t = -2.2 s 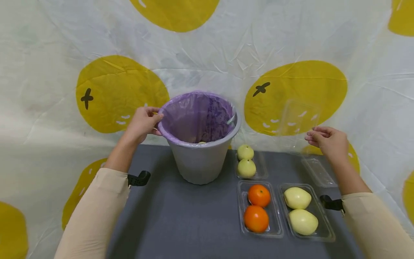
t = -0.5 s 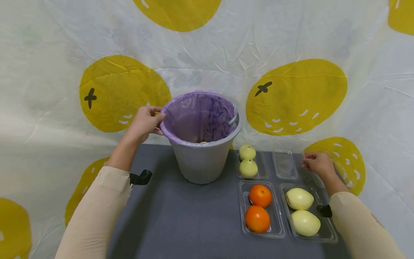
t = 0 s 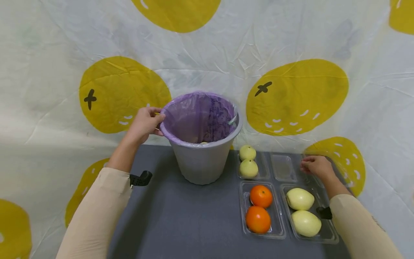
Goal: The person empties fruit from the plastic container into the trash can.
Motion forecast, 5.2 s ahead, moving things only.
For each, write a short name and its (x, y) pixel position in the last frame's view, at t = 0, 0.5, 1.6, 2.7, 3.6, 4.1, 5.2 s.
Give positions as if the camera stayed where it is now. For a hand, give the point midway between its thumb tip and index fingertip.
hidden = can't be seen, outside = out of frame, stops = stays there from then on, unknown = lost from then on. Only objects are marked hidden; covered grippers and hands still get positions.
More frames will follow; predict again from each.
clear plastic container: (254, 165) (254, 165) (254, 165) (254, 165) (254, 165) (256, 162) (262, 154)
pale yellow pear: (248, 153) (248, 153) (248, 153) (248, 153) (247, 153) (251, 152) (258, 143)
pale yellow pear: (249, 169) (249, 169) (249, 169) (249, 169) (250, 169) (252, 168) (258, 160)
right hand: (308, 162) (311, 159) (285, 151) (268, 161) (269, 162) (272, 160) (279, 152)

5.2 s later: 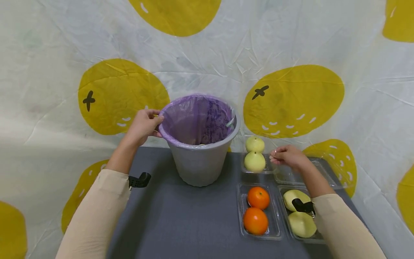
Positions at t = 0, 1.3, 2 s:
clear plastic container: (259, 155) (268, 119) (264, 97)
pale yellow pear: (255, 145) (265, 108) (260, 86)
pale yellow pear: (255, 162) (263, 127) (258, 105)
right hand: (275, 154) (287, 119) (283, 98)

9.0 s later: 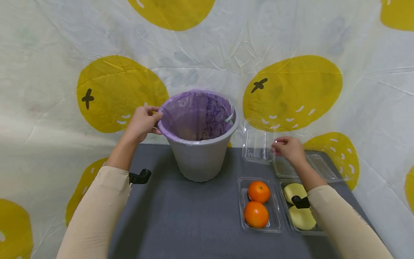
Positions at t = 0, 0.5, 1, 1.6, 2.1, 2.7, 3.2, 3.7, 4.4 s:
clear plastic container: (258, 143) (251, 157) (251, 161) stops
right hand: (278, 142) (270, 153) (269, 157) (270, 157) (280, 155) (304, 169) (318, 182) (326, 194) (321, 205)

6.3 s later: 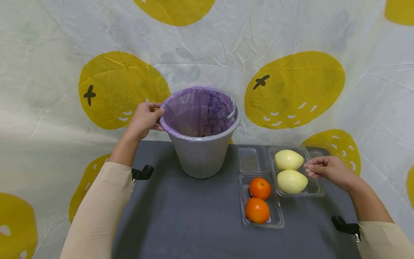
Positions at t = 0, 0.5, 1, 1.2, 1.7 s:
clear plastic container: (296, 172) (286, 152) (280, 124) (277, 116) (269, 97)
yellow lemon: (289, 160) (278, 139) (275, 114) (272, 105) (263, 86)
yellow lemon: (292, 181) (281, 159) (276, 135) (274, 126) (263, 107)
right hand: (312, 167) (303, 146) (299, 121) (297, 111) (289, 93)

